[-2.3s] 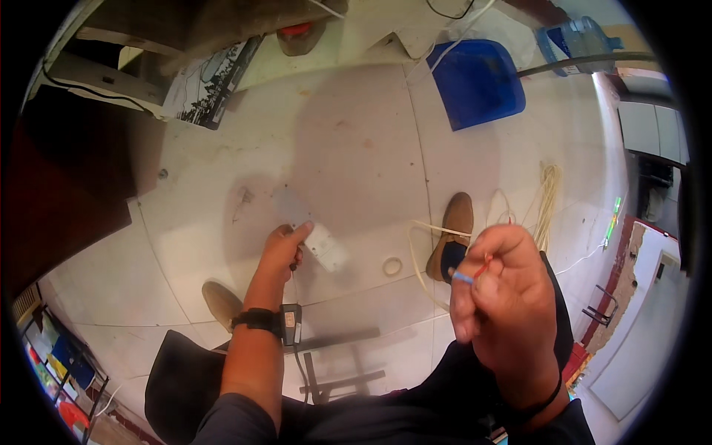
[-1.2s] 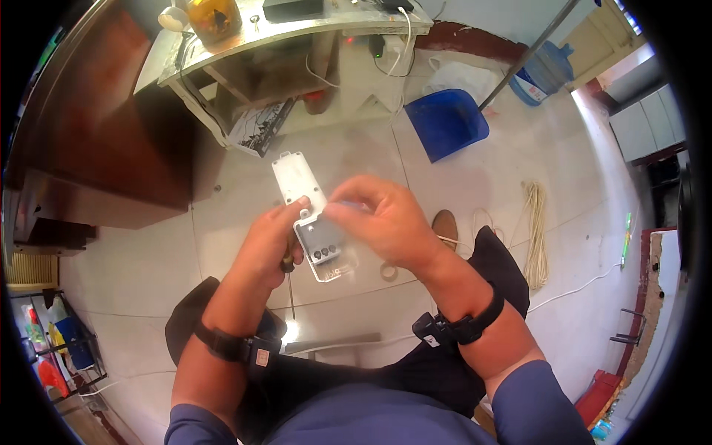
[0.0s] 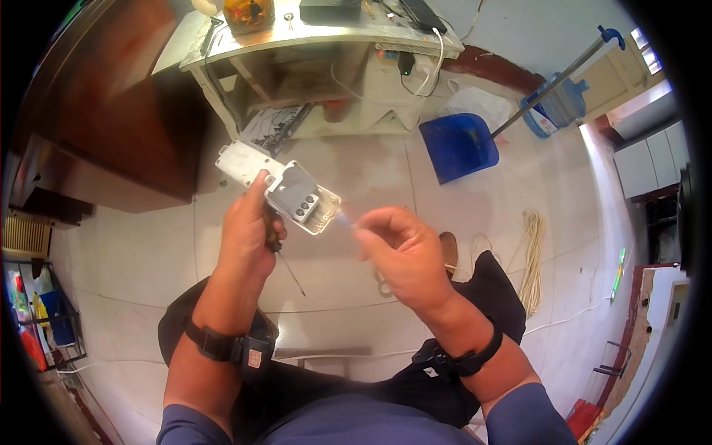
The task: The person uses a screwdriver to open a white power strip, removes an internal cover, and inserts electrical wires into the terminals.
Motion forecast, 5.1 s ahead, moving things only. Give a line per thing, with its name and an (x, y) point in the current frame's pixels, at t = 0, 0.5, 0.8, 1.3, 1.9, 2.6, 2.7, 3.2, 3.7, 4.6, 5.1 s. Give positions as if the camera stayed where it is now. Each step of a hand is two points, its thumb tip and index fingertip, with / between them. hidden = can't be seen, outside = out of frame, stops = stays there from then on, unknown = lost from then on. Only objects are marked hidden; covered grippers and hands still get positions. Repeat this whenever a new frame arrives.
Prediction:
white power strip: (278, 185) (290, 196) (293, 197) (293, 194) (301, 199) (347, 169) (345, 168) (341, 170) (356, 157) (341, 188) (346, 190)
yellow and black screwdriver: (275, 247) (281, 251) (285, 252) (285, 251) (294, 253) (272, 223) (265, 220) (273, 201) (272, 177) (282, 163) (286, 160)
white cable with red and blue wires: (354, 226) (341, 227) (340, 230) (361, 215) (374, 288) (399, 247) (396, 246) (449, 252) (462, 243) (396, 259) (397, 256)
left hand: (263, 168)/(277, 187) (270, 177)/(290, 186) (275, 180)/(296, 190) (274, 178)/(291, 188) (280, 177)/(306, 190) (258, 183)/(261, 178) (256, 194)/(252, 178) (274, 185)/(262, 171) (264, 155)/(249, 146) (258, 134)/(239, 86) (259, 128)/(244, 87)
right hand: (360, 233)/(356, 224) (348, 238)/(349, 224) (345, 239)/(348, 229) (360, 224)/(362, 211) (362, 196)/(334, 224) (386, 186)/(353, 207) (384, 189)/(355, 216) (374, 200)/(351, 218) (387, 188)/(362, 203) (390, 194)/(345, 205) (392, 192)/(348, 200)

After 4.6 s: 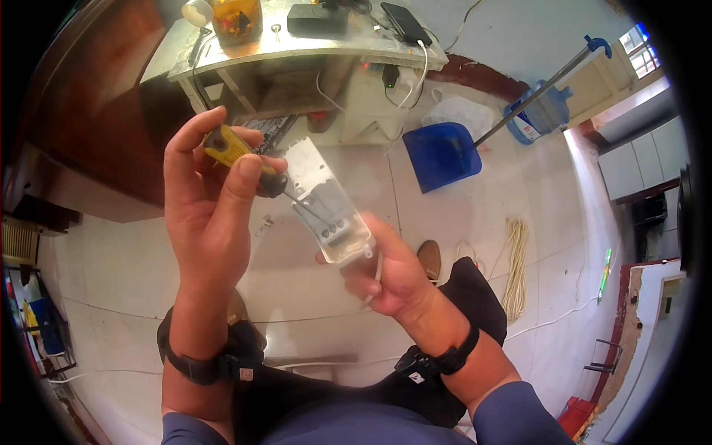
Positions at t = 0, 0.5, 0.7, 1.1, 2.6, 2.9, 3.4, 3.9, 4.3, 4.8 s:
yellow and black screwdriver: (268, 182) (271, 179) (273, 181) (272, 179) (269, 179) (282, 175) (279, 176) (275, 174) (276, 177) (264, 170)
left hand: (244, 155)/(226, 106) (246, 148)/(231, 106) (254, 149)/(234, 107) (267, 148)/(235, 108) (256, 151)/(234, 112) (238, 148)/(243, 98) (236, 145)/(245, 100) (233, 148)/(242, 105) (226, 141)/(239, 101) (216, 145)/(231, 107)

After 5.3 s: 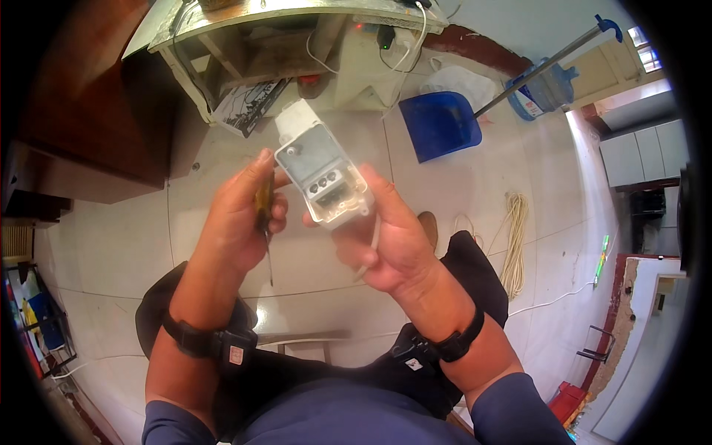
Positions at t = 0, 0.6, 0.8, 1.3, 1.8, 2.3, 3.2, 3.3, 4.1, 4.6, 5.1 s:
white power strip: (318, 165) (278, 161) (271, 160) (267, 157) stops
yellow and black screwdriver: (266, 222) (261, 219) (257, 217) (255, 215) (256, 215) (258, 213) (257, 212) stops
white cable with red and blue wires: (375, 236) (364, 237) (371, 226) (356, 184) (348, 190) (329, 199) (331, 191) (330, 190) (325, 195) (323, 194) (315, 194)
left hand: (261, 149)/(279, 160) (243, 147)/(267, 149) (238, 147)/(259, 145) (236, 147)/(255, 146) (236, 146)/(255, 146) (236, 145)/(253, 146) (240, 145)/(252, 147) (241, 145)/(252, 147) (242, 142)/(254, 148) (245, 143)/(254, 150) (247, 150)/(253, 156)
right hand: (373, 162)/(323, 175) (368, 165)/(325, 196) (368, 170)/(348, 189) (358, 196)/(356, 171) (357, 201)/(346, 185) (341, 210)/(341, 194) (349, 202)/(348, 191) (349, 203)/(349, 191) (349, 209)/(342, 196) (347, 206)/(339, 195) (341, 209)/(333, 197)

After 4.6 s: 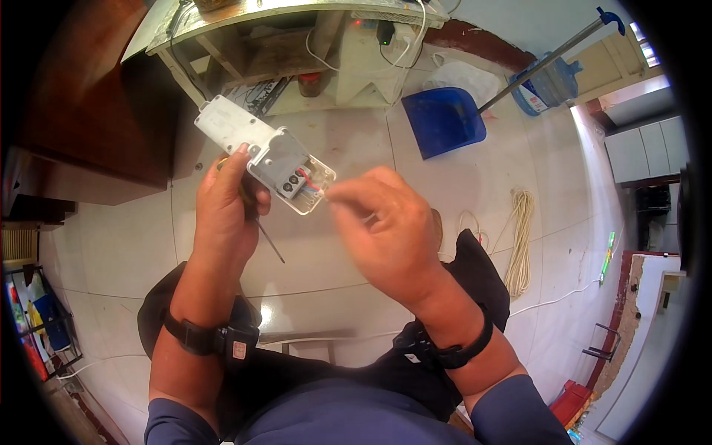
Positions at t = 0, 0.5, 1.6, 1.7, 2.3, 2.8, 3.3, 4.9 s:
white power strip: (265, 154) (264, 155) (254, 151) (246, 147) (253, 159) (255, 166) (254, 166) (291, 174)
yellow and black screwdriver: (253, 215) (253, 216) (253, 218) (256, 219) (248, 217) (252, 224) (249, 223) (247, 196)
white cable with red and blue wires: (322, 194) (314, 194) (313, 193) (314, 195) (315, 194) (315, 195) (314, 196) (317, 177)
left hand: (243, 143)/(253, 150) (246, 150)/(252, 156) (255, 151)/(256, 162) (255, 154)/(257, 161) (248, 151)/(253, 162) (250, 160)/(258, 168) (245, 160)/(251, 167) (267, 166)/(266, 165)
right hand: (346, 205)/(338, 194) (340, 208)/(332, 196) (325, 202)/(329, 196) (324, 201)/(329, 194) (320, 198)/(325, 192) (320, 203)/(326, 200) (312, 203)/(317, 181) (320, 180)/(308, 179)

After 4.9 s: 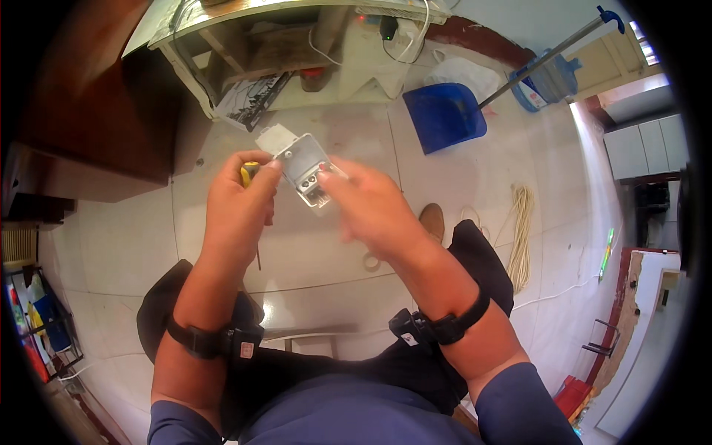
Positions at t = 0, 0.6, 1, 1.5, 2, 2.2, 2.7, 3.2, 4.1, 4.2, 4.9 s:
white power strip: (298, 166) (302, 164) (296, 176) (300, 178) (295, 181) (287, 184) stops
yellow and black screwdriver: (253, 189) (226, 135) (255, 138) (260, 137) (260, 137) (261, 138) (257, 139) (242, 143) (240, 146) (241, 146) (255, 143)
white cable with red and blue wires: (324, 169) (329, 168) (324, 174) (324, 176) (321, 181) (317, 186) stops
left hand: (274, 158)/(272, 157) (201, 102)/(199, 61) (250, 104)/(225, 63) (257, 100)/(231, 63) (244, 93)/(233, 67) (239, 87)/(242, 61) (229, 91)/(229, 66) (231, 94)/(205, 87) (234, 92)/(198, 91) (236, 93)/(199, 92) (219, 96)/(231, 73)
right hand: (328, 172)/(314, 172) (331, 171)/(316, 166) (326, 176)/(307, 171) (325, 178)/(310, 169) (322, 184)/(315, 171) (316, 188)/(313, 177) stops

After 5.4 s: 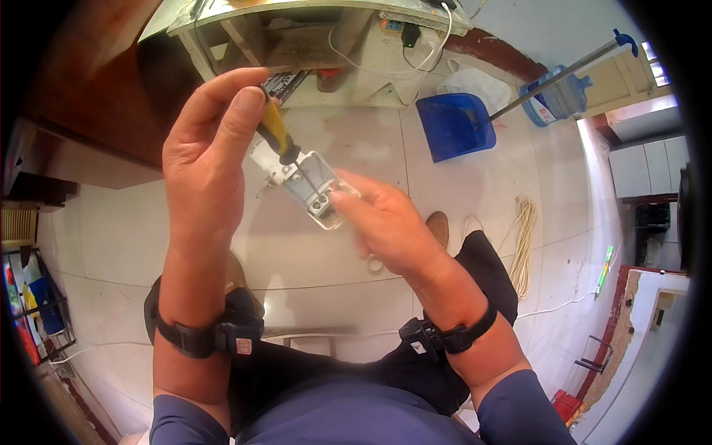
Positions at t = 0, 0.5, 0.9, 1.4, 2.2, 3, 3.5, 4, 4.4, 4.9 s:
white power strip: (300, 181) (299, 182) (299, 184) (299, 184) (298, 187) (298, 189) (299, 187) (295, 192) (293, 195) (289, 203)
white cable with red and blue wires: (334, 188) (333, 189) (332, 190) (332, 191) (331, 194) (331, 197) (334, 194) (331, 196) (328, 199) (324, 205)
left hand: (240, 89)/(260, 70) (251, 86)/(269, 67) (244, 92)/(267, 72) (246, 91)/(268, 72) (249, 91)/(272, 72) (247, 90)/(274, 67) (245, 83)/(275, 60) (244, 90)/(272, 59) (236, 85)/(273, 61) (255, 88)/(272, 63)
right hand: (336, 192)/(331, 176) (334, 195)/(332, 177) (334, 194)/(329, 178) (335, 195)/(330, 179) (333, 196)/(327, 182) (334, 200)/(324, 183) (339, 196)/(329, 181) (336, 201)/(322, 187) (335, 202)/(320, 190) (327, 207)/(316, 194)

